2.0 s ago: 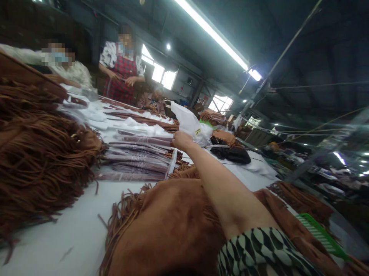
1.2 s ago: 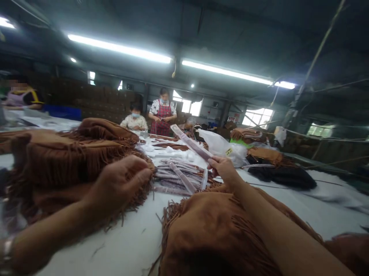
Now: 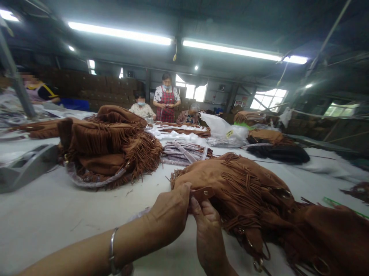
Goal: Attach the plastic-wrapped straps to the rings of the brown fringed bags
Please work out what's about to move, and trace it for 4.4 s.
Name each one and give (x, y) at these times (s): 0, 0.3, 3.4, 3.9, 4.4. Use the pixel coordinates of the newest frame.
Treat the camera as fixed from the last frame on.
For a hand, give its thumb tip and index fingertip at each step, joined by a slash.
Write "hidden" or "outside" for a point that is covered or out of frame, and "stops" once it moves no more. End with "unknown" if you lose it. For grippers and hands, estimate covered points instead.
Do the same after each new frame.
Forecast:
plastic-wrapped brown strap: (144, 212) (192, 193) hidden (216, 189) (206, 193)
brown fringed suede bag: (234, 188) (234, 188) (191, 237) (183, 215) (174, 214)
left hand: (185, 200)/(190, 189) (201, 195)/(203, 190) (187, 194)/(190, 183) (185, 185)/(184, 177) (184, 169)/(188, 153)
right hand: (192, 197)/(187, 188) (206, 179)/(201, 172) unknown

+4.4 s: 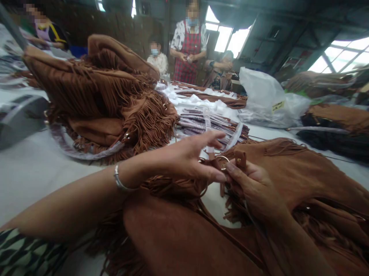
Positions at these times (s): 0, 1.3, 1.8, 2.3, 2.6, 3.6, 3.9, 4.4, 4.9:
plastic-wrapped brown strap: (258, 230) (265, 233) (289, 251) (296, 248) (305, 259) (236, 202) (225, 193) (231, 208) (263, 239)
brown fringed suede bag: (187, 242) (194, 258) (196, 264) (200, 264) (204, 264) outside (198, 273) outside (197, 272)
left hand: (218, 173)/(229, 137) (220, 184)/(213, 179) (222, 182)/(206, 174) (224, 183)/(211, 177) (224, 185)/(208, 178) (212, 189)/(207, 184) (212, 190)/(207, 184) (211, 207)/(210, 202) (222, 199)/(211, 187)
right hand: (225, 164)/(227, 175) (225, 179)/(226, 177) (243, 179)/(235, 195) (244, 183)/(242, 195) (240, 186)/(239, 199) unknown

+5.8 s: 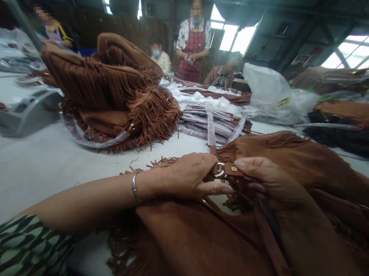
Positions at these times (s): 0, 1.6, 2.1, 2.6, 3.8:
plastic-wrapped brown strap: (268, 215) (285, 220) (326, 275) (281, 211) (264, 209)
brown fringed suede bag: (196, 239) (200, 247) (189, 253) (189, 241) (193, 211)
left hand: (229, 188)/(214, 176) (223, 163)/(215, 163) (236, 175)/(224, 169) (234, 155)/(220, 154) (241, 142)/(228, 141)
right hand: (231, 162)/(236, 177) (295, 171)/(278, 177) (260, 203)/(262, 191) unknown

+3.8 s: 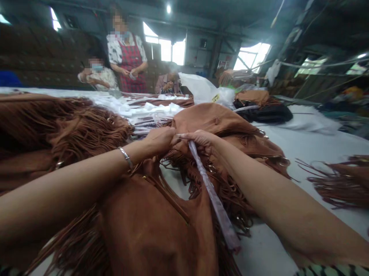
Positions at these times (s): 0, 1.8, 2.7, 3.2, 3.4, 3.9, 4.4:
plastic-wrapped brown strap: (211, 190) (206, 149) (214, 158) (208, 150) (208, 150) (209, 153) (207, 163)
brown fringed suede bag: (156, 226) hidden (175, 261) (176, 267) (174, 273) (159, 273) outside
right hand: (180, 136)/(191, 142) (214, 165)/(217, 171) (231, 156)/(232, 160) (224, 158)/(224, 162) (228, 160)/(223, 164) (221, 180)/(218, 181) (203, 214)/(202, 215)

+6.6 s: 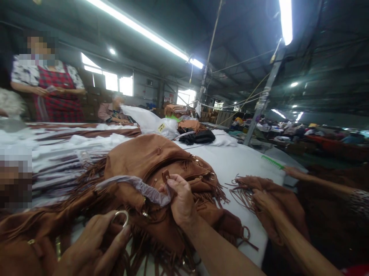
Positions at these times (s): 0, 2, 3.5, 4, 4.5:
plastic-wrapped brown strap: (138, 183) (123, 185) (107, 192) (109, 189) hidden
brown fringed suede bag: (37, 249) (37, 264) outside outside outside
left hand: (124, 232)/(123, 218) (130, 241)/(132, 223) (118, 217)/(127, 218) (117, 222)/(126, 237) (122, 227)/(123, 245)
right hand: (169, 178)/(167, 178) (141, 204)/(142, 208) (130, 218)/(131, 209) (131, 221)/(128, 214) unknown

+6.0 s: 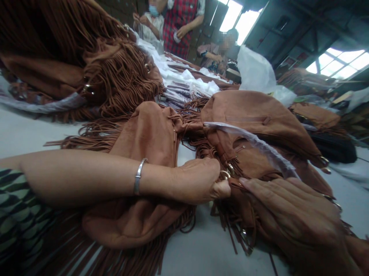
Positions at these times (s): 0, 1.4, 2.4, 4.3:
plastic-wrapped brown strap: (257, 141) (245, 149) (246, 145) (230, 142)
brown fringed suede bag: (138, 195) (136, 185) (136, 180) (136, 180)
left hand: (229, 189)/(214, 190) (220, 190)/(216, 179) (222, 184)/(218, 174) (222, 190)/(214, 194)
right hand: (251, 196)/(242, 183) (241, 206)/(233, 191) (241, 201)/(233, 185) (234, 192)/(250, 203)

